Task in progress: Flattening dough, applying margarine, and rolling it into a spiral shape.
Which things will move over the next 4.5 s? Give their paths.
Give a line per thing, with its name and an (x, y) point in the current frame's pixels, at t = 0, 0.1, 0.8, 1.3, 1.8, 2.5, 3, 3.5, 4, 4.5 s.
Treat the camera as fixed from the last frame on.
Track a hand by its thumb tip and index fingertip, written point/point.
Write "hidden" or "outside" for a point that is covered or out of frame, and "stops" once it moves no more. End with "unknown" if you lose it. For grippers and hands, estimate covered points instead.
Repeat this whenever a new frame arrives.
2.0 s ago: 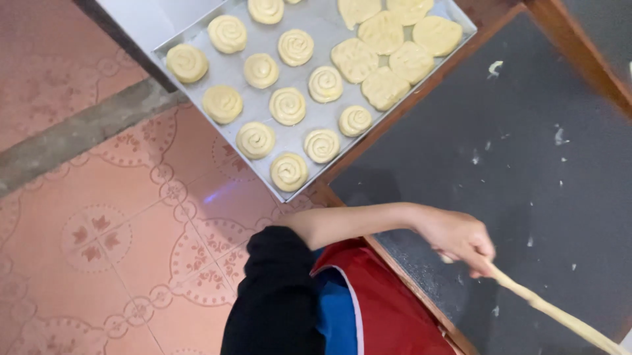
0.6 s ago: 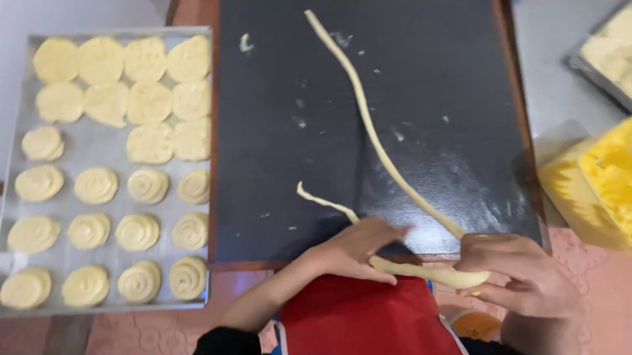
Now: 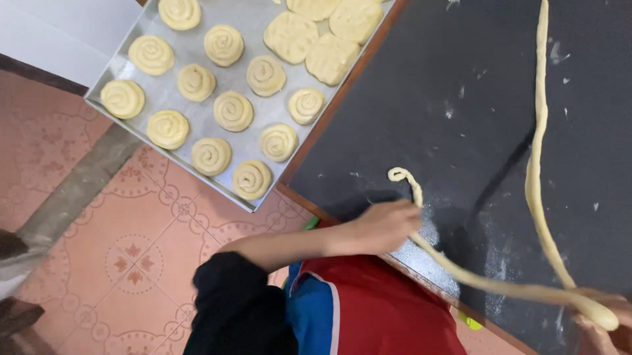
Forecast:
dough rope coiled into a spiral: (591, 308) (585, 299) (454, 174) (409, 186) (399, 179) (405, 182) (420, 206) (392, 195) (379, 186) (395, 203)
left hand: (409, 222)/(413, 218) (381, 212)/(386, 208) (387, 161)/(395, 140) (412, 220)/(413, 204) (392, 215)/(395, 200) (402, 219)/(388, 160) (468, 239)/(484, 212) (377, 169)/(385, 150) (361, 167)/(369, 148) (393, 211)/(387, 177)
right hand: (574, 304)/(574, 306) (575, 307)/(576, 310) (452, 189)/(461, 172) (437, 212)/(428, 200) (403, 151)/(396, 142) (563, 86)/(568, 58) (467, 247)/(482, 232) (414, 193)/(410, 186) (401, 193)/(409, 161) (418, 196)/(413, 179)

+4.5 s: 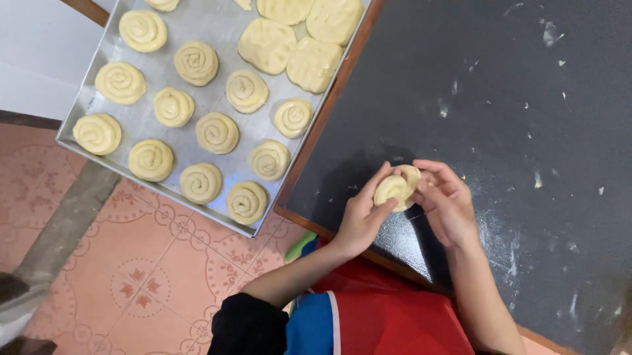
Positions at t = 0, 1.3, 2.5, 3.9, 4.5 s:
dough rope coiled into a spiral: (396, 190) (334, 177) (224, 12) (218, 19) (218, 19)
flat piece of dough: (266, 44) (266, 44) (266, 44) (523, 164) (515, 141)
left hand: (394, 199)/(386, 164) (320, 171)/(334, 161) (267, 38)/(252, 31) (483, 146)/(485, 134) (471, 191)/(480, 161)
right hand: (420, 181)/(413, 163) (376, 204)/(385, 173) (432, 169)/(444, 149) (523, 158)/(518, 142) (487, 113)/(501, 79)

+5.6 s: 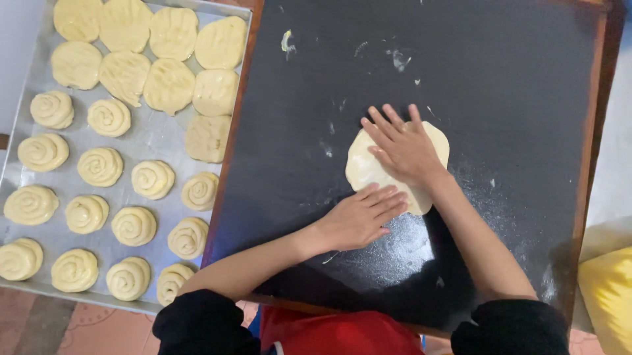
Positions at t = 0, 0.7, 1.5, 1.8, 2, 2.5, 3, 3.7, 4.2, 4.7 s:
flat piece of dough: (397, 168) (404, 163) (361, 189) (340, 195) (347, 187) (349, 175) (346, 183) (381, 203) (376, 218) (368, 211)
left hand: (387, 225)/(400, 194) (348, 190)/(350, 186) (268, 233)/(280, 224) (217, 262)/(222, 223) (228, 253)/(214, 213) (389, 211)/(390, 209) (379, 209)/(392, 194) (351, 256)/(353, 249) (324, 296)/(328, 287) (287, 227)/(261, 197)
right hand: (376, 137)/(374, 110) (401, 210)/(410, 177) (292, 258)/(293, 253) (240, 289)/(229, 264) (253, 286)/(244, 265) (425, 226)/(414, 208) (426, 207)/(418, 202) (508, 319)/(508, 305) (371, 303)/(365, 290) (453, 217)/(459, 210)

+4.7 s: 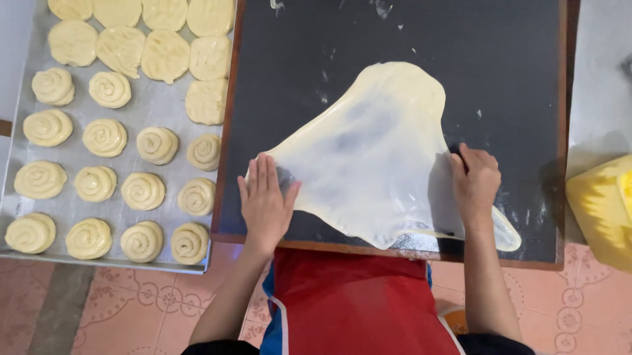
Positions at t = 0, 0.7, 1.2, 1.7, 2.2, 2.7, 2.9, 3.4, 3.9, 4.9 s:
flat piece of dough: (375, 163) (381, 160) (376, 160) (379, 159) (377, 159) (378, 149) (381, 146) (382, 142) (385, 128) (379, 97)
left hand: (300, 183)/(273, 156) (319, 126)/(315, 128) (277, 82)/(267, 80) (337, 91)/(336, 80) (349, 92)/(341, 93) (315, 20)/(306, 18) (303, 7)/outside (382, 70)/(378, 70) (394, 24)/(381, 24) (314, 40)/(305, 36)
right hand: (458, 156)/(463, 149) (447, 131)/(453, 142) (504, 133)/(544, 115) (446, 107)/(451, 108) (453, 86)/(456, 95) (498, 73)/(525, 51) (500, 63)/(526, 42) (423, 73)/(425, 75) (437, 50)/(438, 63) (381, 25)/outside

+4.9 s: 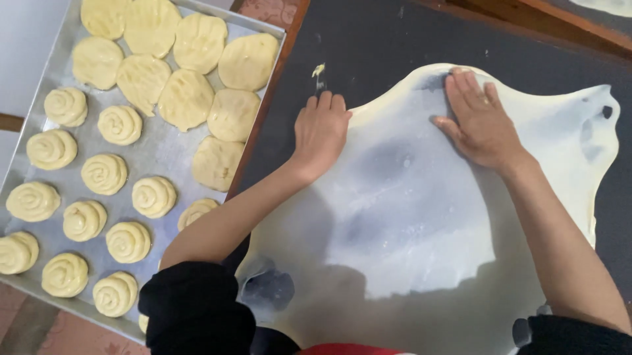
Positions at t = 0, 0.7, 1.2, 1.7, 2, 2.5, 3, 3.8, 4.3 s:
flat piece of dough: (415, 212) (401, 188) (397, 199) (409, 248) (410, 258) stops
left hand: (351, 122)/(342, 116) (325, 42)/(308, 31) (314, 134)/(310, 90) (307, 176)/(292, 130) (283, 253)/(274, 214) (247, 266)/(229, 227) (235, 307)/(210, 276) (230, 311)/(212, 282) (235, 308)/(217, 283)
right hand: (441, 120)/(449, 82) (355, 89)/(356, 55) (384, 60)/(400, 26) (536, 271)/(590, 247) outside outside (573, 308)/(594, 298) (316, 197)/(309, 178) outside

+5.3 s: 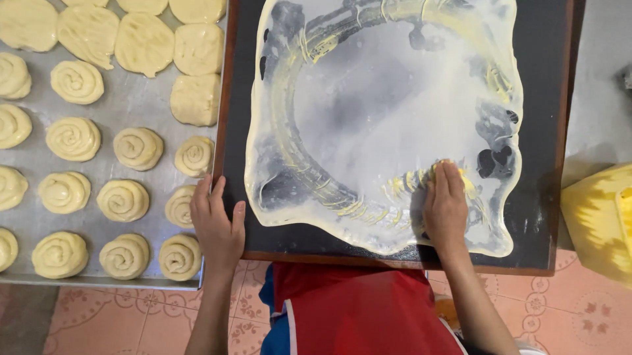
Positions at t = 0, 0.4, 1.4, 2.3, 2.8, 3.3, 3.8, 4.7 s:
flat piece of dough: (385, 113) (385, 113) (385, 113) (385, 113) (385, 113) (385, 113) (364, 99) (375, 108)
left hand: (241, 203)/(220, 180) (241, 201)/(217, 177) (243, 201)/(222, 176) (240, 205)/(222, 181) (241, 199)/(224, 176) (355, 218)/(358, 193) (491, 235)/(512, 211) (444, 265)/(466, 238)
right hand: (434, 179)/(439, 164) (441, 140)/(442, 125) (394, 131)/(382, 115) (330, 131)/(319, 113) (587, 211)/(578, 197) (593, 245)/(592, 239) (606, 315)/(619, 304) (439, 127)/(452, 90)

